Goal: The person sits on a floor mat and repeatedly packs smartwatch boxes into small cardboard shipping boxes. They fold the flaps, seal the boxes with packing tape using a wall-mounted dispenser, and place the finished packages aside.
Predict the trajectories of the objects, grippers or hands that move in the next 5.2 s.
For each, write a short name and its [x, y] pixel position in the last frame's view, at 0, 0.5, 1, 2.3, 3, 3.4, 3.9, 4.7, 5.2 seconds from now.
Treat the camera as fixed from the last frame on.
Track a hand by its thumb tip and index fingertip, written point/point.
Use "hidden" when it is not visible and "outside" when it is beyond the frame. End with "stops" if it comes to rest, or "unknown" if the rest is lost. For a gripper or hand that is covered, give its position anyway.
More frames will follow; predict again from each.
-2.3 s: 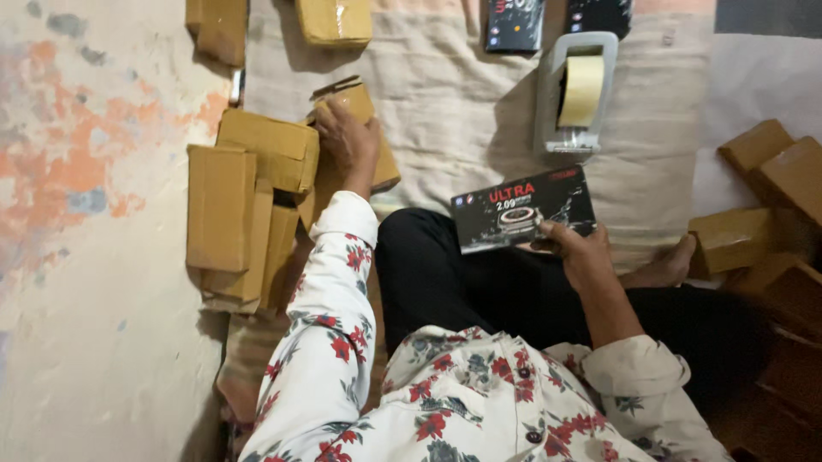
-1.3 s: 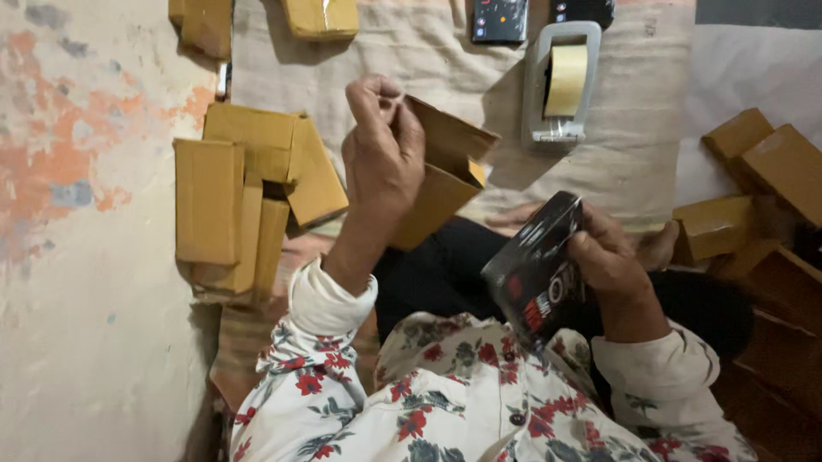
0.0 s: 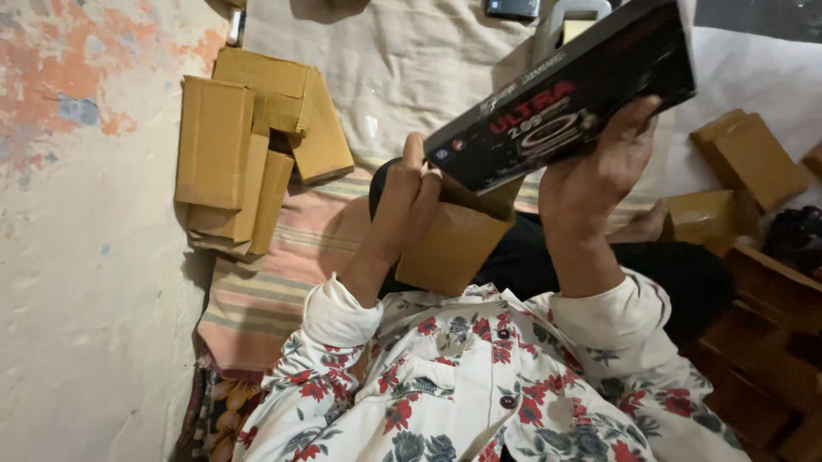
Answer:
brown cardboard shipping box: [455, 234] [451, 243] [437, 239] [431, 245] [436, 250] [443, 252] [475, 206] [502, 182] [489, 166]
black ULTRA smartwatch box: [559, 100] [494, 147] hidden hidden hidden hidden hidden hidden hidden
left hand: [429, 169]/[428, 161] [422, 163]/[431, 160] [428, 189]/[411, 194] [420, 196]/[404, 194] [437, 212]/[411, 186] [453, 206]/[443, 190] [503, 160]/[503, 143] [524, 135]/[511, 122] [496, 116]/[489, 111]
right hand: [652, 112]/[625, 84] [509, 143]/[522, 102] [453, 211]/[452, 195] [457, 212]/[469, 183] [467, 216]/[463, 192] [468, 204]/[472, 196] [575, 91]/[586, 93] [556, 97]/[554, 111] [552, 129]/[547, 140]

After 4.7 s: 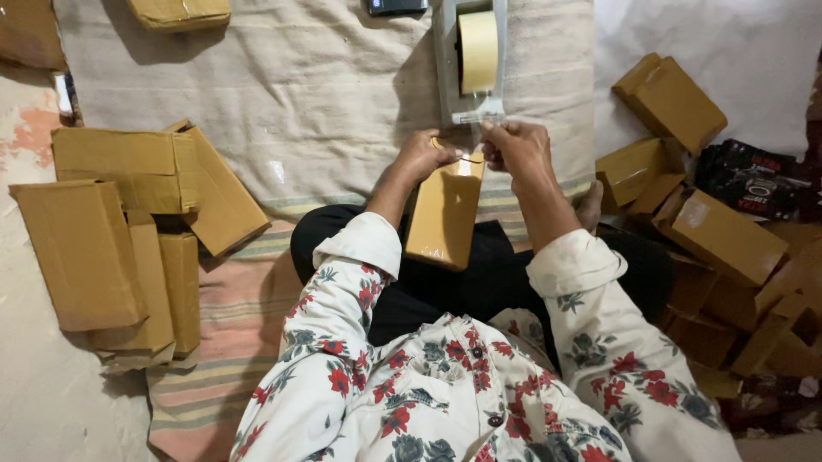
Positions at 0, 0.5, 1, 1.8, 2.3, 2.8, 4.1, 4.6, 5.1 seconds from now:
brown cardboard shipping box: [446, 205] [427, 202] [393, 212] [349, 321] [338, 264] [336, 302] [339, 112] [336, 110] [352, 82]
left hand: [460, 154]/[444, 136] [424, 147]/[416, 139] [372, 163]/[348, 148] [367, 325]/[327, 329] [330, 319]/[331, 278] [330, 359]/[331, 311] [327, 98]/[300, 69] [331, 98]/[305, 69] [346, 76]/[324, 49]
right hand: [484, 123]/[485, 137] [488, 147]/[485, 158] [490, 187]/[487, 201] [376, 307]/[404, 321] [355, 268]/[385, 267] [335, 298]/[339, 250] [347, 92]/[365, 56] [340, 95]/[355, 57] [355, 70]/[379, 41]

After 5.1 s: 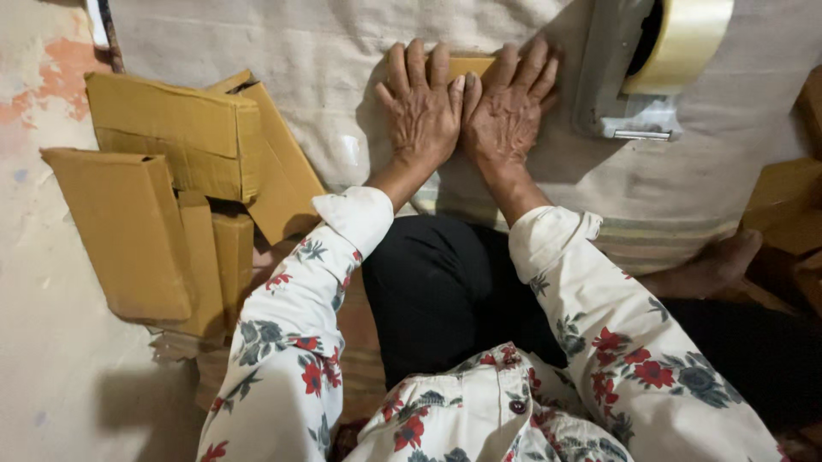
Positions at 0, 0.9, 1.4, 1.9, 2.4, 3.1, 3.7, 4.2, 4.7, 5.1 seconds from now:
brown cardboard shipping box: [465, 92] [457, 94] [463, 93] [450, 104] [460, 77] [462, 76] [463, 66] [489, 78] [483, 86] [497, 79]
left hand: [459, 84]/[439, 48] [452, 113]/[453, 62] [463, 113]/[451, 54] [430, 105]/[405, 62] [425, 65]/[412, 24] [453, 113]/[411, 33] [420, 101]/[420, 40] [428, 106]/[437, 75] [432, 83]/[436, 73] [440, 119]/[452, 68]
right hand: [471, 78]/[511, 47] [458, 81]/[479, 53] [463, 137]/[473, 66] [475, 100]/[507, 67] [429, 53]/[439, 39] [459, 108]/[536, 33] [508, 81]/[517, 65] [479, 92]/[488, 69] [461, 71]/[486, 63] [542, 56]/[621, 29]

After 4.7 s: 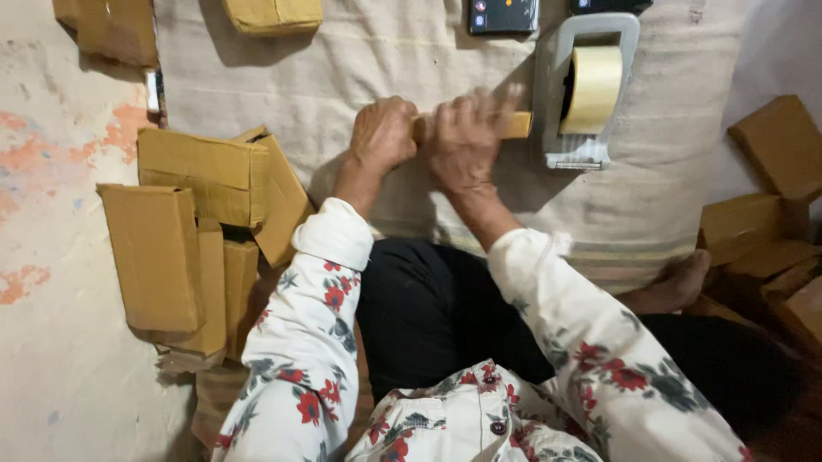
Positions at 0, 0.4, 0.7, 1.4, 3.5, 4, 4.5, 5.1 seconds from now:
brown cardboard shipping box: [450, 128] [454, 122] [497, 138] [549, 425] hidden hidden hidden hidden
brown cardboard shipping box with tape patch: [116, 28] [116, 28] [116, 28] [116, 28] hidden hidden hidden [359, 169]
left hand: [405, 128]/[409, 119] [409, 158]/[414, 114] [464, 200]/[411, 114] [500, 457]/[471, 363] unknown
right hand: [426, 117]/[450, 109] [490, 101]/[556, 77] [568, 121]/[573, 86] [620, 415]/[678, 334] [490, 246]/[484, 232] [473, 251]/[467, 239] stops

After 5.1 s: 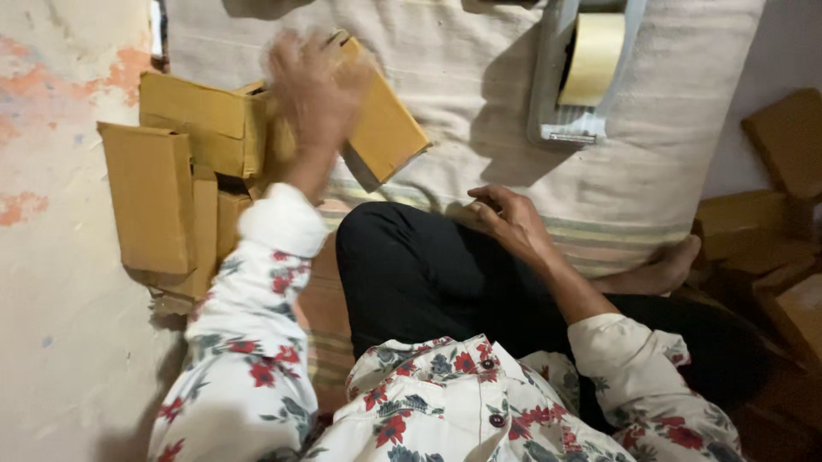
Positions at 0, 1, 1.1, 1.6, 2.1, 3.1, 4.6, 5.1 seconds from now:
brown cardboard shipping box with tape patch: [370, 109] [331, 104] stops
black ULTRA smartwatch box: hidden [513, 4] [486, 24] [477, 177] [481, 155] [485, 146] [466, 166] [470, 163]
left hand: [355, 77]/[315, 32] outside [459, 26]/[466, 35] [444, 170]/[458, 178] [448, 166]/[450, 183] [464, 158]/[435, 114] [450, 165]/[456, 155] [448, 157]/[457, 161]
right hand: [477, 207]/[473, 193] [490, 186]/[486, 174] [503, 174]/[491, 162] [497, 173]/[508, 131] [512, 154]/[514, 126] [518, 157]/[528, 126] [461, 192]/[483, 155] [499, 171]/[507, 151]

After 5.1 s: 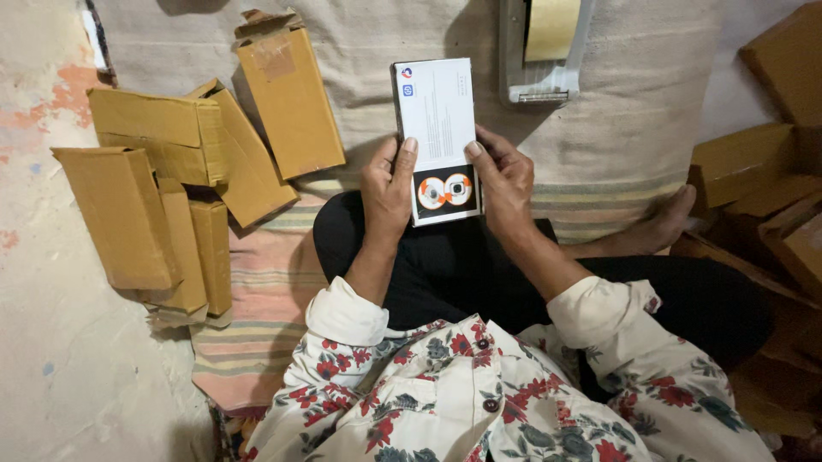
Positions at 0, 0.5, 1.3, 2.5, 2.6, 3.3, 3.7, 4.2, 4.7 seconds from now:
black ULTRA smartwatch box: [438, 141] [441, 135] [433, 137] [371, 104] [373, 101] [365, 95] stops
white tray with smartwatch and orange strap: hidden hidden hidden [449, 118] [452, 110] [471, 113] [455, 94] [481, 106] [506, 116]
left hand: [412, 139]/[424, 141] [405, 140]/[427, 141] [428, 149]/[429, 141] [373, 98]/[320, 86] [366, 98]/[334, 83] [389, 103]/[394, 81] [347, 101]/[375, 73] [397, 110]/[434, 105] [422, 122]/[458, 114]
right hand: [472, 145]/[479, 121] [482, 136]/[475, 121] [434, 178]/[449, 121] [458, 143]/[458, 129] [461, 141]/[462, 126] [542, 100]/[540, 83] [522, 107]/[523, 105] [487, 131]/[567, 75] [420, 180]/[450, 95]

